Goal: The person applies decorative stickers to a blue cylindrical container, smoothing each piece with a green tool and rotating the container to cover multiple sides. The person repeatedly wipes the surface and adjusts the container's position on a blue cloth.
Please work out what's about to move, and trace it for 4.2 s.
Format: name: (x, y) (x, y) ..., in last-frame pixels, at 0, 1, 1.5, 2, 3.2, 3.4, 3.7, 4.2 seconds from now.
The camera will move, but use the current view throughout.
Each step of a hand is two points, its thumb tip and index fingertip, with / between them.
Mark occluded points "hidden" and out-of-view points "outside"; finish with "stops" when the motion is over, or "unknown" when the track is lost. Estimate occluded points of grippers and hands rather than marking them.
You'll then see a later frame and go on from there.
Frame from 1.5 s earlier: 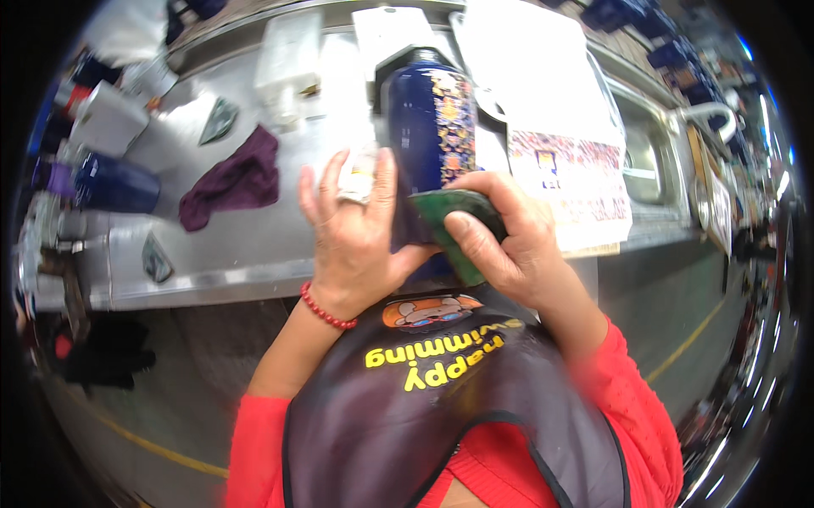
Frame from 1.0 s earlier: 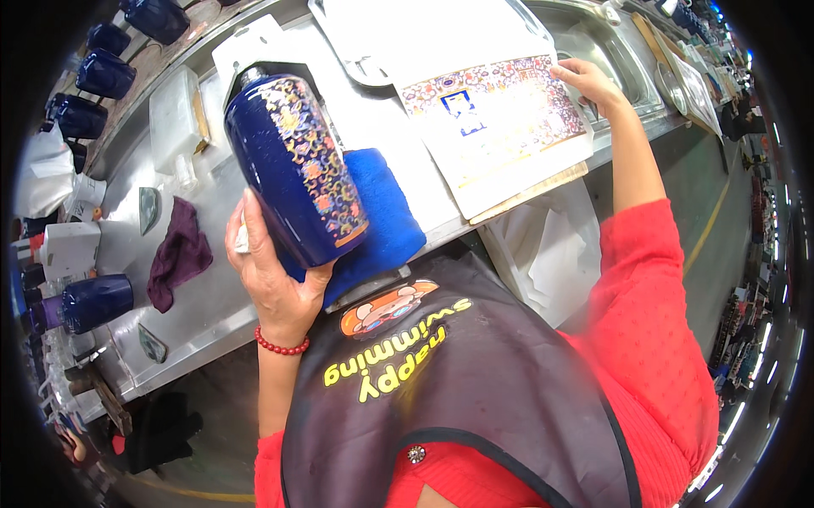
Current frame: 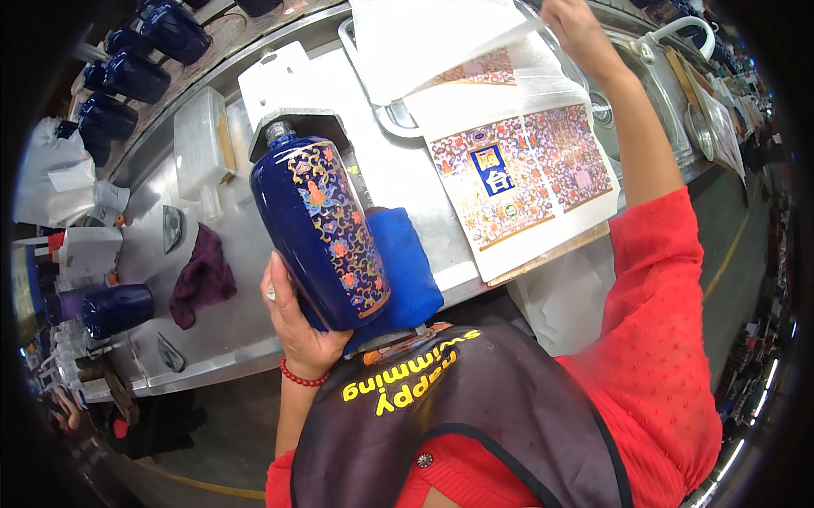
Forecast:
white cover paper sheet: (432, 38) (455, 60) stops
left hand: (363, 320)/(271, 254) (361, 322)/(269, 260) (351, 324)/(257, 250) (347, 320)/(257, 250) stops
right hand: (544, 16)/(546, 11) (551, 37)/(553, 36) (566, 113)/(569, 111) (572, 108)/(573, 111) (572, 110)/(569, 107) (575, 110)/(571, 111) (586, 113)/(589, 116) (580, 113)/(583, 118)

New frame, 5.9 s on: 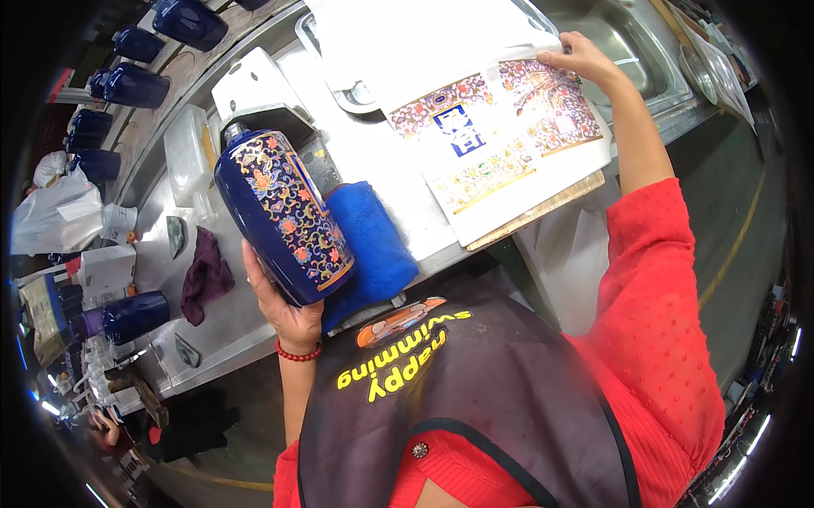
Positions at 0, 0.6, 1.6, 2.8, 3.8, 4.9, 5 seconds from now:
blue ceramic bottle with floral decoration: (282, 215) (283, 215) (276, 193) (276, 193) (289, 216) (212, 276) (212, 276)
floral decal with gold characters: (551, 105) (551, 105) (538, 95) (555, 91) (592, 55) (261, 207) (273, 219)
left hand: (324, 296)/(241, 240) (321, 296)/(243, 240) (459, 176)/(459, 121) (540, 51)/(534, 39) (332, 301)/(255, 259) (285, 339)/(205, 211) (266, 330)/(214, 219)
right hand: (536, 59)/(554, 51) (554, 66)/(560, 61) (565, 77)/(571, 75) (634, 65)/(633, 53) (597, 60)/(604, 62) (246, 99)/(323, 62) (247, 122)/(313, 87)

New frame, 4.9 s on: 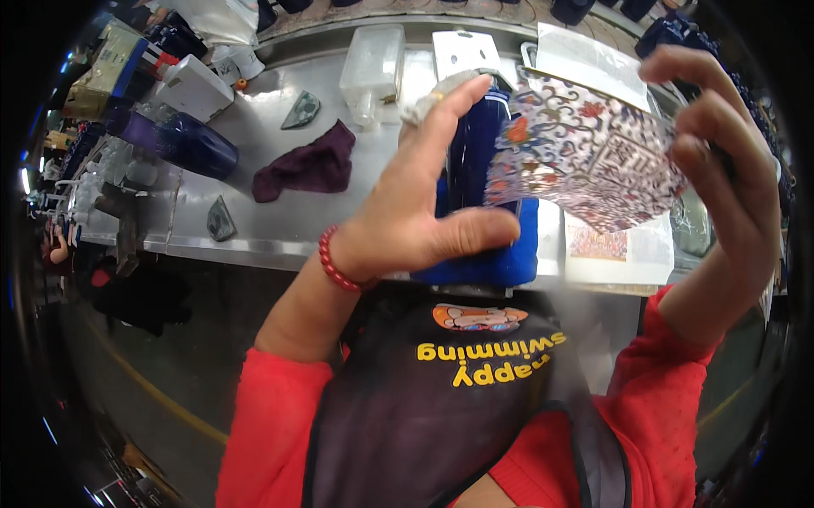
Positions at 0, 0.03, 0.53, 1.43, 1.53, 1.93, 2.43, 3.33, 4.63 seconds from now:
blue ceramic bottle with floral decoration: (478, 150) (478, 150) (478, 150) (488, 140) (490, 141) (490, 147) (497, 170) (462, 190) (463, 170)
floral decal with gold characters: (588, 152) (578, 164) (486, 166) (485, 169) (487, 168) (488, 173) (490, 177) (504, 177) (513, 179)
left hand: (504, 243)/(475, 108) (499, 225)/(481, 120) (455, 139)/(465, 132) (474, 152)/(476, 110) (478, 143)/(470, 96) (494, 209)/(471, 125) (480, 218)/(455, 128) (475, 252)/(438, 170) (504, 249)/(484, 179)
right hand: (682, 138)/(689, 149) (658, 132)/(667, 144) (520, 110)/(533, 110) (515, 151)/(515, 111) (515, 144)/(522, 101) (505, 191)/(516, 130) (518, 209)/(532, 146) (514, 252)/(545, 153) (518, 195)/(521, 134)

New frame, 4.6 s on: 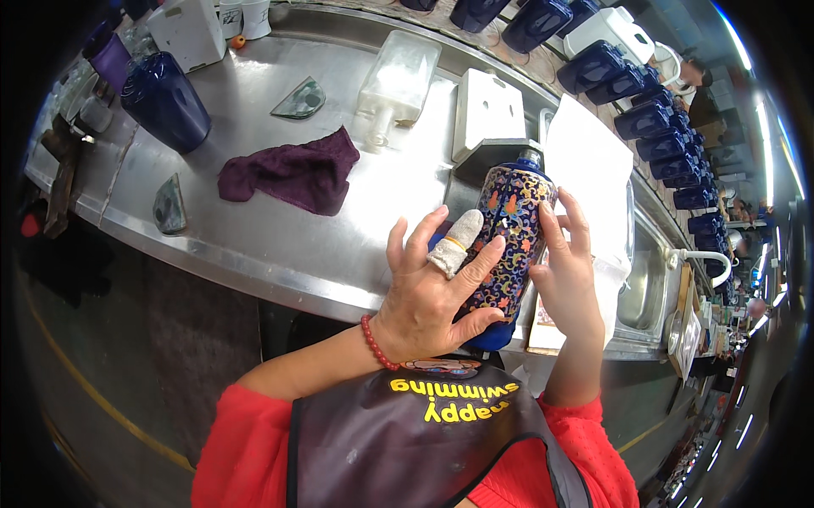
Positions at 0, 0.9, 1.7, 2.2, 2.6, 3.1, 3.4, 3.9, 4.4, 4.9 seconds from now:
blue ceramic bottle with floral decoration: (509, 244) (507, 245) (505, 235) (501, 228) (501, 223) (501, 227) (505, 231) (504, 226) stops
floral decal with gold characters: (523, 249) (520, 247) (520, 239) (516, 232) (516, 227) (516, 230) (522, 238) (519, 233) stops
left hand: (502, 317)/(498, 244) (503, 322)/(499, 247) (464, 281)/(459, 225) (470, 283)/(462, 219) (469, 281)/(460, 218) (477, 289)/(460, 217) (496, 302)/(511, 233) (490, 296)/(507, 229) (474, 277)/(469, 191) (476, 285)/(461, 206)
right hand: (519, 263)/(538, 205) (517, 258)/(533, 198) (527, 261)/(550, 194) (520, 252)/(543, 186) (517, 249)/(540, 183) (522, 249)/(542, 184) (531, 279)/(558, 217) (502, 305)/(536, 221) (504, 304)/(541, 219) (511, 300)/(547, 217)

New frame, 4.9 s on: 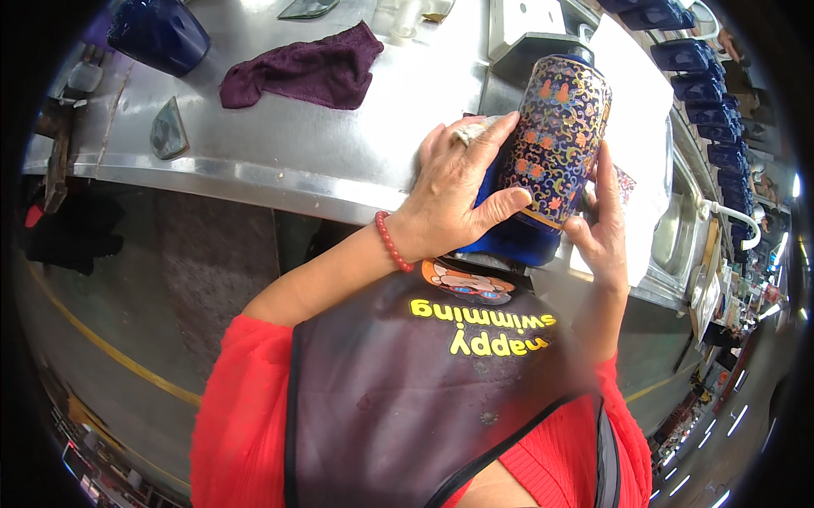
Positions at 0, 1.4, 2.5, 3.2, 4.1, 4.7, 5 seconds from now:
left hand: (527, 203)/(511, 116) (526, 222)/(526, 129) (513, 200)/(501, 113) (571, 144)/(555, 67) (593, 173)/(572, 74) (590, 174)/(567, 74) (591, 158)/(568, 62)
right hand: (561, 222)/(597, 140) (591, 201)/(618, 133) (572, 242)/(570, 230) (622, 154)/(598, 101) (628, 148)/(613, 94) stops

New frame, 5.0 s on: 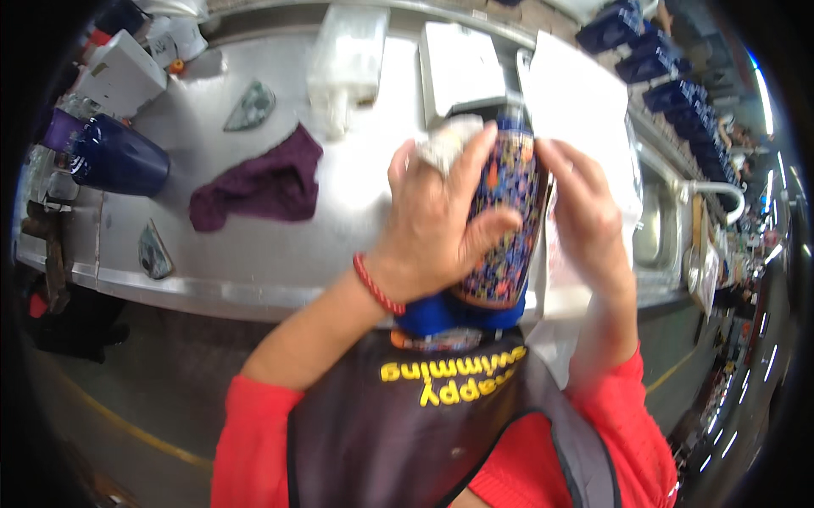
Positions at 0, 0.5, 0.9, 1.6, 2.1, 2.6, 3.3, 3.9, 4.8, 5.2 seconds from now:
green scraper tool: hidden hidden hidden hidden (578, 182) (504, 312) (565, 182) (565, 174) (564, 160) hidden
floral decal with gold characters: (518, 220) (516, 221) (514, 218) (519, 217) (520, 221) (517, 221) (503, 218) (491, 219) (499, 220) (475, 216)
left hand: (524, 231)/(491, 127) (511, 237)/(486, 122) (505, 244)/(480, 121) (500, 306)/(514, 223) (515, 229)/(494, 135) (498, 207)/(493, 131) (471, 301)/(482, 219) (510, 215)/(471, 122) (488, 305)/(517, 213) (475, 306)/(485, 219)
right hand: (570, 189)/(542, 141) (509, 259)/(533, 186) (505, 281)/(532, 181) (514, 258)/(537, 182) (571, 180)/(576, 154) (511, 318)/(510, 312) (556, 198)/(563, 165) (530, 204)/(532, 152) (547, 208)/(551, 155) (540, 226)/(541, 181)

